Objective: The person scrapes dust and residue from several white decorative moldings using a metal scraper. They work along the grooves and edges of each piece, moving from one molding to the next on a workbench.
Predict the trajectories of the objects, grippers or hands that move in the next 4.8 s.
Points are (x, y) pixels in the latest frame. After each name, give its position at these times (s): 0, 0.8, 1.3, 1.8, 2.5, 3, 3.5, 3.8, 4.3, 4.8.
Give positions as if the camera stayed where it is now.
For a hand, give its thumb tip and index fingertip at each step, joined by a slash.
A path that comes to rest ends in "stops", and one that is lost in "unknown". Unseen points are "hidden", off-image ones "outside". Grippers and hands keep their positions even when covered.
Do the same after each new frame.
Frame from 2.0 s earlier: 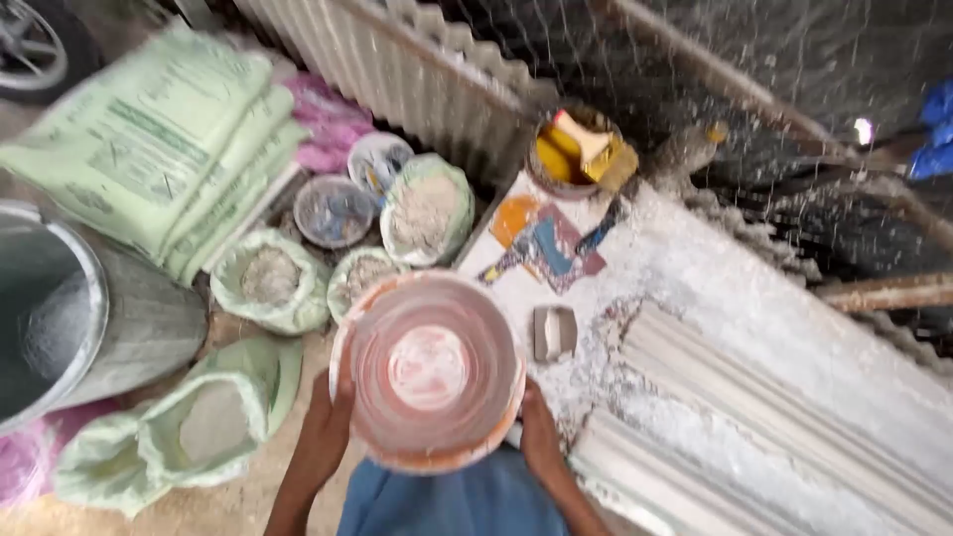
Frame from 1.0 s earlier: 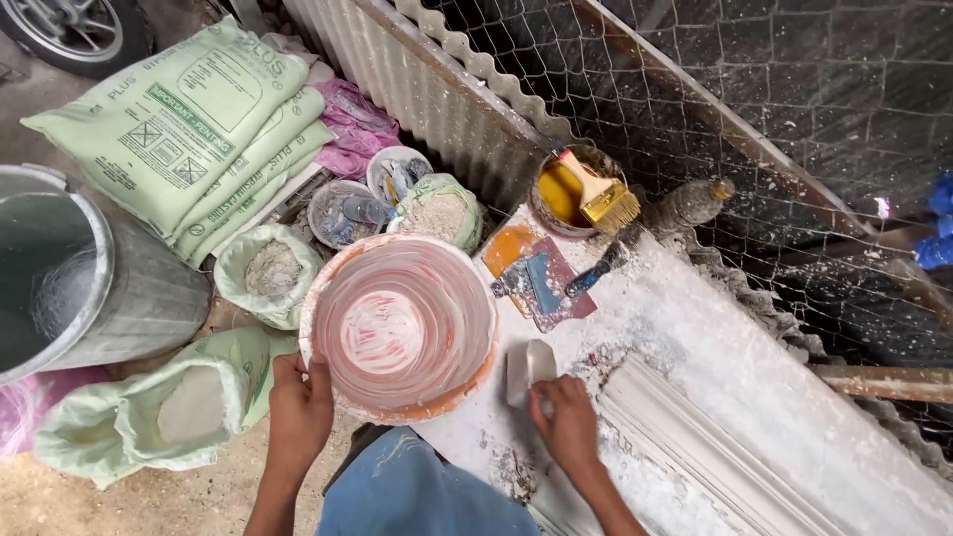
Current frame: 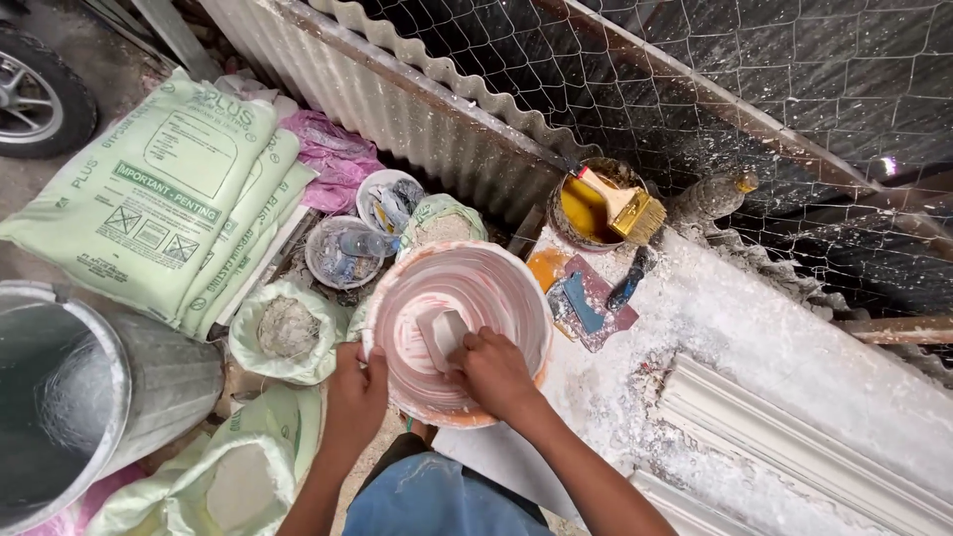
pink plaster-stained bucket: (459, 331) (445, 230) (451, 228) stops
small gray scoop: (444, 337) (450, 246) stops
metal scraper with purple and yellow handle: (545, 319) (545, 319) (545, 319) (559, 301) (508, 354) (451, 391) (485, 447) (515, 503) (462, 441) (469, 414)
left hand: (376, 350)/(366, 367) (422, 259)/(417, 265) (427, 246)/(415, 241) (560, 329)/(558, 307) (504, 364)/(480, 329) (449, 390)/(445, 381) (484, 443)/(477, 421) (520, 501)/(505, 463) (456, 428)/(431, 401) (469, 409)/(459, 395)

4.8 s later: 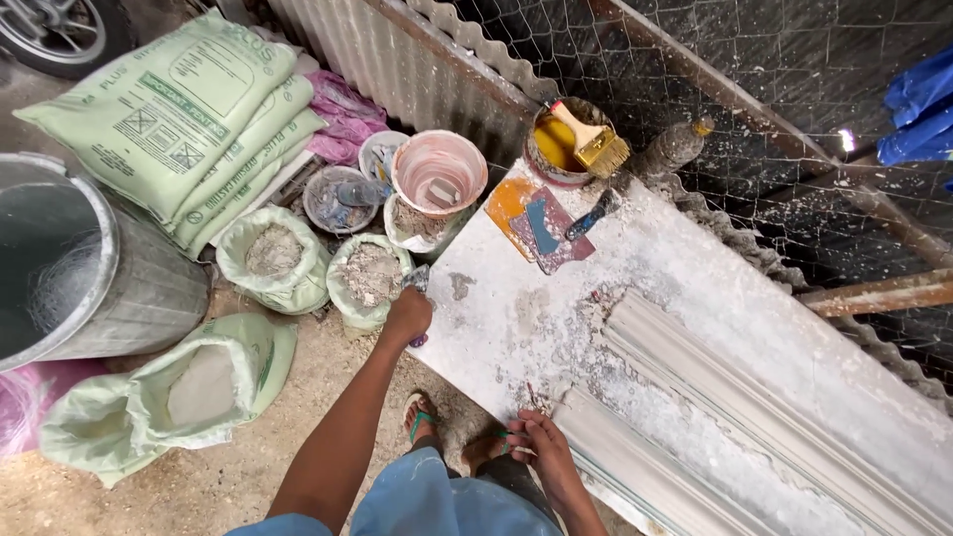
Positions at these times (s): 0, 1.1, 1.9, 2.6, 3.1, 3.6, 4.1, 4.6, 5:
metal scraper with purple and yellow handle: (418, 302) (425, 328) (509, 428) (531, 452) (523, 447) (539, 437) (541, 440) (520, 444) (515, 437)
left hand: (420, 302)/(415, 296) (425, 325)/(430, 325) (504, 440)/(507, 419) (525, 480)/(525, 448) (514, 471)/(520, 444) (530, 458)/(526, 441) (538, 457)/(532, 423) (506, 469)/(509, 442) (498, 467)/(502, 443)
right hand: (529, 421)/(516, 415) (546, 415)/(535, 410) (608, 406)/(598, 396) (627, 429)/(615, 424) (582, 402)/(573, 396) (578, 392)/(571, 384) (567, 388)/(560, 380) (538, 403)/(539, 392) (542, 417)/(544, 410)

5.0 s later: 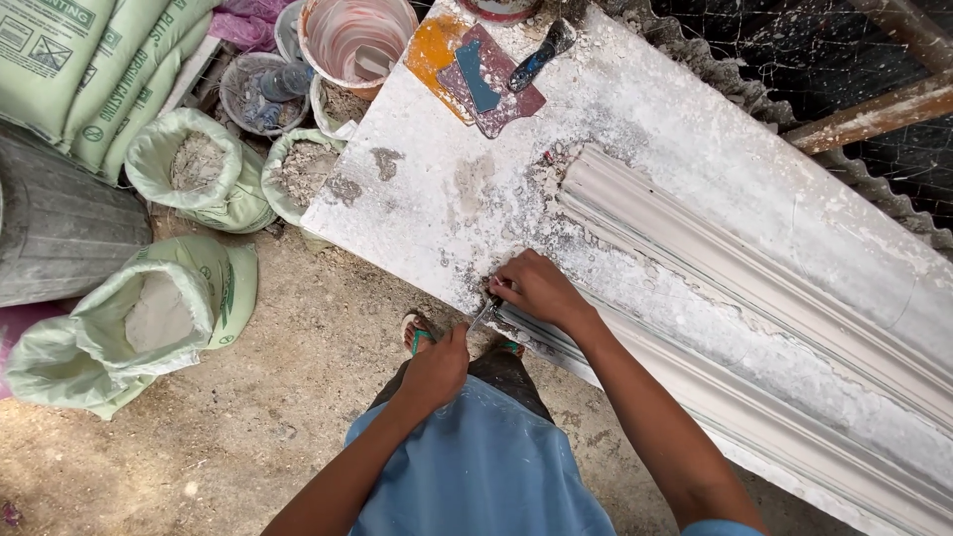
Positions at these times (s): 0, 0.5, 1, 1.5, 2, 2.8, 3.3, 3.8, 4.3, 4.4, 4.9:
metal scraper with purple and yellow handle: (475, 322) (483, 318) (494, 309) (499, 307) (486, 311) (480, 310) (504, 274) (509, 284) (500, 287) (500, 280) (468, 288)
left hand: (460, 352)/(463, 329) (471, 342)/(477, 319) (482, 334)/(483, 314) (500, 325)/(488, 309) (505, 314)/(494, 311) (512, 310)/(501, 302) (519, 287)/(505, 283) (503, 293)/(491, 292) (523, 281)/(514, 273) (523, 272)/(516, 266) (465, 318)/(475, 287)
right hand: (493, 296)/(496, 289) (529, 317)/(527, 313) (531, 318)/(528, 313) (526, 319)/(524, 315) stops

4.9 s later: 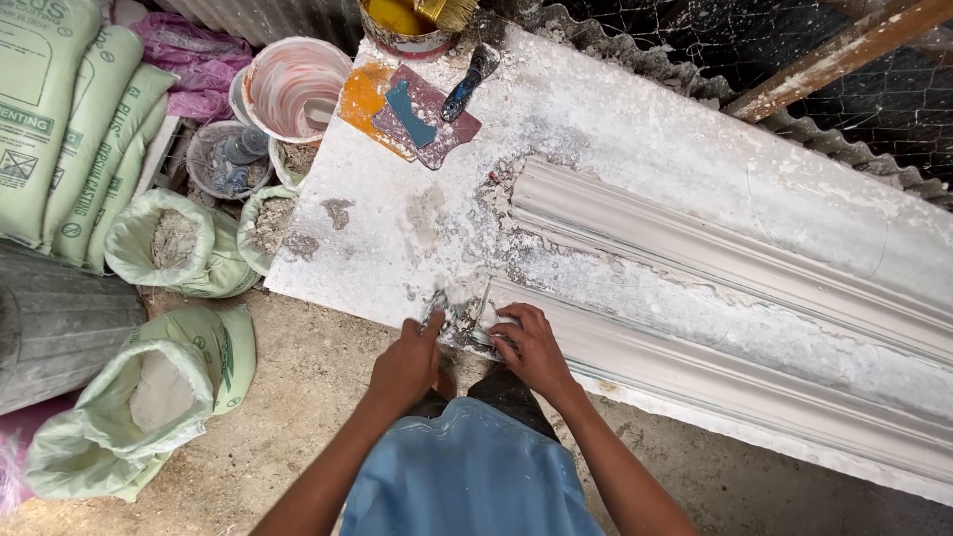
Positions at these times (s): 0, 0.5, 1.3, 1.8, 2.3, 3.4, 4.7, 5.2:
metal scraper with purple and yellow handle: (432, 319) (441, 332) (390, 253) (307, 231) (281, 259) (586, 332) (505, 216) (483, 223)
left hand: (433, 349)/(439, 315) (444, 363)/(454, 330) (398, 267)/(389, 253) (303, 241)/(302, 219) (273, 261)/(258, 247) (597, 357)/(572, 334) (504, 242)/(498, 237) (484, 231)/(476, 243)
right hand: (492, 339)/(490, 334) (493, 337)/(491, 333) (488, 338)/(487, 330) (487, 342)/(487, 315) (487, 325)/(484, 304) (622, 369)/(595, 322) (503, 173)/(491, 173) (508, 181)/(494, 168)

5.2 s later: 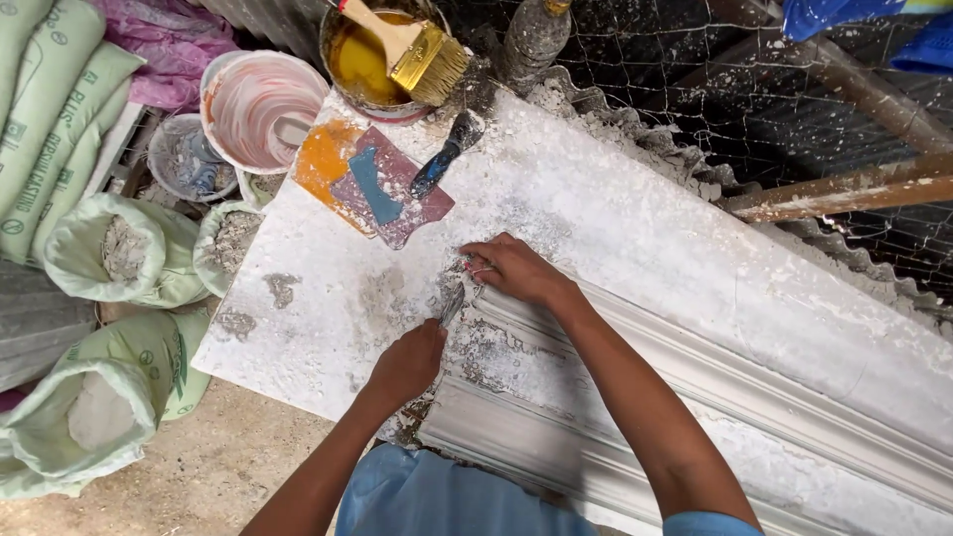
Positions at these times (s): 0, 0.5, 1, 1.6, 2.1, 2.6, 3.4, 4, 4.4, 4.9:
metal scraper with purple and yellow handle: (445, 317) (467, 303) (482, 289) (482, 261) (487, 242) (432, 321) (461, 267) (241, 290) (275, 333) (397, 352)
left hand: (443, 332)/(436, 334) (462, 324)/(453, 324) (475, 312)/(466, 320) (496, 273)/(487, 275) (483, 262)/(469, 263) (424, 353)/(435, 321) (450, 296)/(465, 262) (234, 293)/(235, 276) (273, 340)/(250, 324) (407, 393)/(397, 360)
right hand: (476, 278)/(463, 259) (502, 305)/(502, 296) (501, 304)/(503, 294) (500, 301)/(502, 294) (496, 302)/(497, 292) (500, 307)/(502, 297) (500, 304)/(501, 293) (477, 303)/(486, 272) (472, 335)/(476, 310) (534, 405)/(531, 384)

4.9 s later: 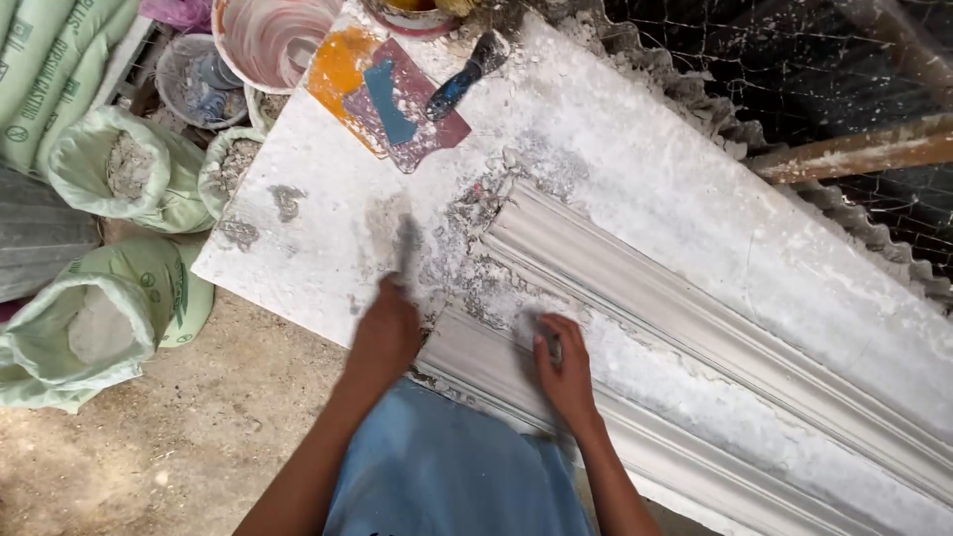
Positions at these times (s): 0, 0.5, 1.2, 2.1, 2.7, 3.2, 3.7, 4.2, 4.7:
metal scraper with purple and yellow handle: (402, 271) (539, 371) (571, 397) (478, 335) (511, 326) (516, 365) (508, 347) (567, 371) (529, 354)
left hand: (409, 311)/(402, 280) (525, 385)/(505, 360) (530, 398)/(536, 372) (439, 342)/(445, 327) (519, 342)/(512, 328) (492, 360)/(514, 355) (491, 344)/(513, 340) (552, 368)/(570, 368) (510, 350)/(533, 351)
right hand: (536, 338)/(535, 317) (553, 411)/(551, 363) (584, 419)/(568, 386) (486, 351)/(471, 325) (568, 416)/(554, 403) (597, 428)/(593, 411) (547, 426)/(551, 413) (561, 438)/(575, 431) (566, 433)/(586, 425)

